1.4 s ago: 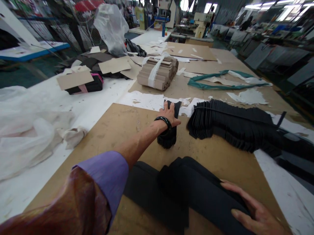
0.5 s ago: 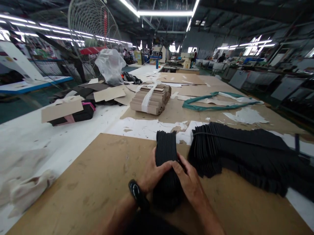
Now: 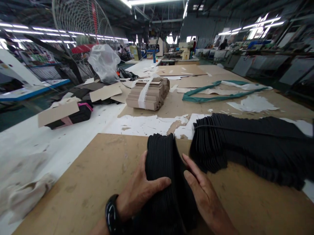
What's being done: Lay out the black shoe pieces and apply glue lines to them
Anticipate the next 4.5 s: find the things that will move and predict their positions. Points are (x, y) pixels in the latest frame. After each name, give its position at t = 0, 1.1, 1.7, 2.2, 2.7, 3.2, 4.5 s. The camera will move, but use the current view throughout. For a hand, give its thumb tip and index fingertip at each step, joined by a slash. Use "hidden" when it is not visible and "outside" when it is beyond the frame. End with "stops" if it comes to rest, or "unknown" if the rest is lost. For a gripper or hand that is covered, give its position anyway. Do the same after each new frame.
right hand: (186, 170)/(181, 156) (176, 186)/(175, 163) (171, 187)/(176, 164) (178, 185)/(177, 160) (169, 190)/(174, 168) (179, 185)/(173, 163) (165, 195)/(171, 173)

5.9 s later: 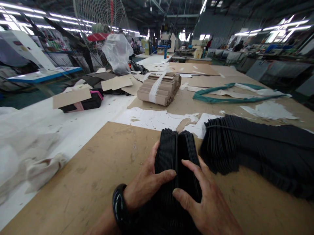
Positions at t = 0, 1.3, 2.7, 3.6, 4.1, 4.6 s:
left hand: (176, 170)/(163, 140) (175, 167)/(163, 142) (175, 173)/(164, 144) (177, 174)/(165, 143) (176, 173)/(165, 143) (173, 170)/(166, 146)
right hand: (179, 187)/(183, 163) (180, 182)/(181, 167) (185, 183)/(182, 160) (176, 189)/(178, 171) (178, 189)/(179, 170) (188, 181)/(177, 171)

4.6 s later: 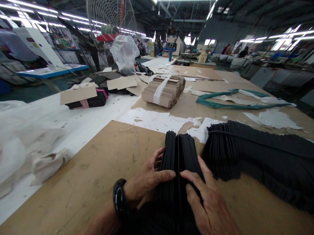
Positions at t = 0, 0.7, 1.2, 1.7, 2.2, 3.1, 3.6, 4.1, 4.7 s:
right hand: (191, 184)/(179, 174) (182, 188)/(183, 177) (191, 185)/(181, 172) (180, 187)/(181, 174) (188, 188)/(177, 174) (174, 190)/(178, 177) (175, 189)/(177, 176) (175, 190)/(178, 176) (173, 194)/(177, 177)

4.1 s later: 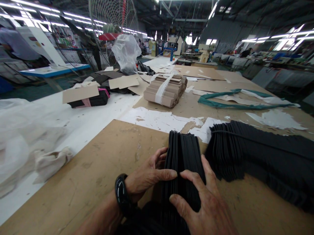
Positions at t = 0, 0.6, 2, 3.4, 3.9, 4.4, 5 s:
thick stack of black shoe pieces: (185, 170) (186, 170) (188, 169) (174, 197) stops
left hand: (178, 175)/(173, 148) (176, 173)/(173, 148) (171, 152)/(170, 152) unknown
right hand: (178, 190)/(181, 176) (177, 193)/(180, 177) (188, 178)/(200, 148) unknown

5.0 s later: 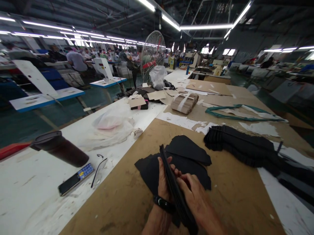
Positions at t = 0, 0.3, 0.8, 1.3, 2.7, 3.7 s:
thin stack of black shoe pieces: (175, 189) (170, 187) (168, 188) (169, 188) (173, 180) (188, 123)
left hand: (162, 158)/(171, 159) (157, 156)/(167, 156) (158, 155)/(169, 157) (162, 157)/(173, 160) (163, 156)/(172, 159) (173, 126)/(172, 126)
right hand: (180, 177)/(179, 181) (176, 198)/(173, 179) (175, 200)/(171, 183) (176, 197)/(170, 184) (168, 206)/(174, 172) (193, 124)/(192, 123)

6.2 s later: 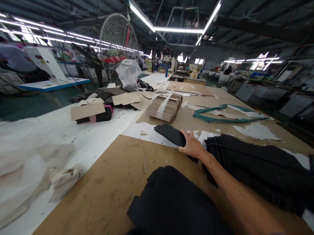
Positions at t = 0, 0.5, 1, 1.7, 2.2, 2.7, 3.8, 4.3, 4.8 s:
thick stack of black shoe pieces: (176, 202) (176, 202) (162, 180) (157, 143) (161, 151) stops
thin stack of black shoe pieces: (173, 135) (193, 130) stops
pile of large black shoe pieces: outside outside (158, 220) (154, 180) (152, 203) (152, 203) (139, 220) (141, 220) outside
right hand: (180, 147)/(182, 131) (194, 190)/(191, 161) (183, 210)/(182, 173) (175, 161)/(178, 144) outside outside (161, 198)/(167, 185) (154, 205)/(161, 177) outside

